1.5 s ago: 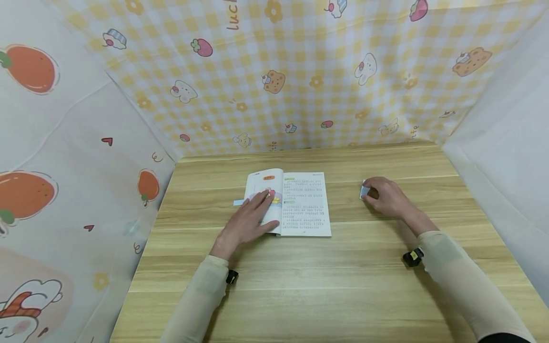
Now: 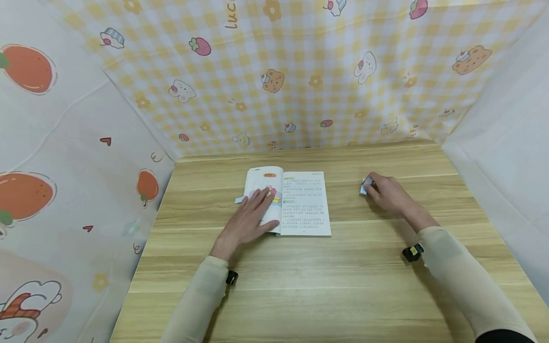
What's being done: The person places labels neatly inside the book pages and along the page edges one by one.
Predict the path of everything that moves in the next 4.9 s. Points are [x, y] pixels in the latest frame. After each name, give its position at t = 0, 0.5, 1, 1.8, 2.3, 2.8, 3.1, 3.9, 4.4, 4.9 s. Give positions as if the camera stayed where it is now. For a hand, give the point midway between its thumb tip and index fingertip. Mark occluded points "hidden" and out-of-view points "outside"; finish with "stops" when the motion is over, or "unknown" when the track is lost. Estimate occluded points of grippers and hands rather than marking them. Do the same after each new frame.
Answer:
light blue label strip: [367, 183] [368, 180] [369, 177] [369, 176] [369, 175] [369, 174] [368, 175] [362, 186] [359, 188] [352, 192]
right hand: [364, 186] [366, 183] [367, 179] [367, 178] [367, 177] [368, 175] [367, 174] [360, 187] [356, 185] [347, 192]

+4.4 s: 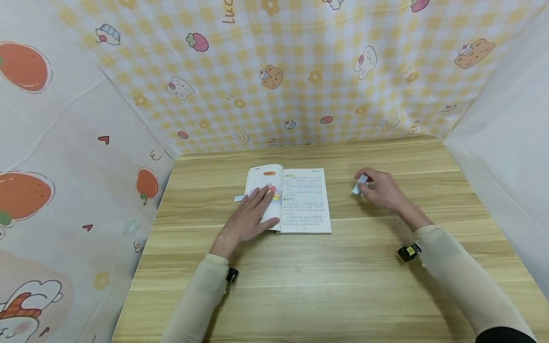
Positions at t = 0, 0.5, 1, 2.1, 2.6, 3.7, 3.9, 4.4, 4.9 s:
light blue label strip: [359, 185] [352, 189] [340, 199] [330, 207] [330, 206] [324, 207] [323, 207] hidden hidden
right hand: [356, 182] [347, 189] [335, 200] [325, 209] [325, 209] [322, 213] [321, 215] [319, 218] [317, 218]

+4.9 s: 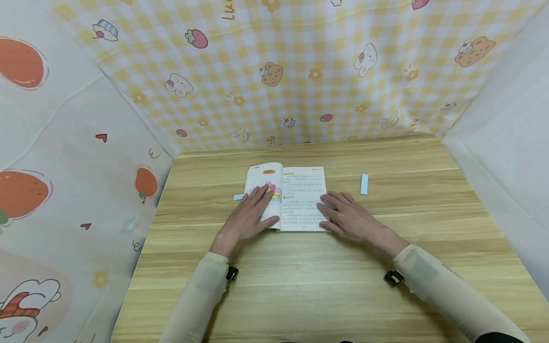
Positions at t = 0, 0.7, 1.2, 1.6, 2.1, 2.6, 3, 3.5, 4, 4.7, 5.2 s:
right hand: [317, 216] [320, 219] [317, 217] [319, 218] [326, 217] [326, 216] [327, 212] [331, 208] [337, 205] [349, 201] [355, 199]

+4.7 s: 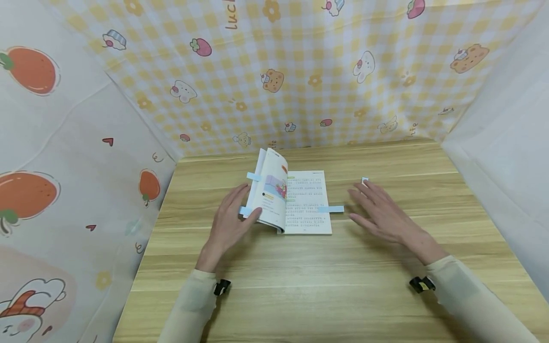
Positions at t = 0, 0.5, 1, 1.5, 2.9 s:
purple-covered book: [289, 196] [292, 196] [298, 197] [304, 198] hidden
left hand: [252, 198] [263, 192] [278, 190] [297, 197] unknown
right hand: [348, 204] [355, 202] [357, 202] [360, 201] unknown

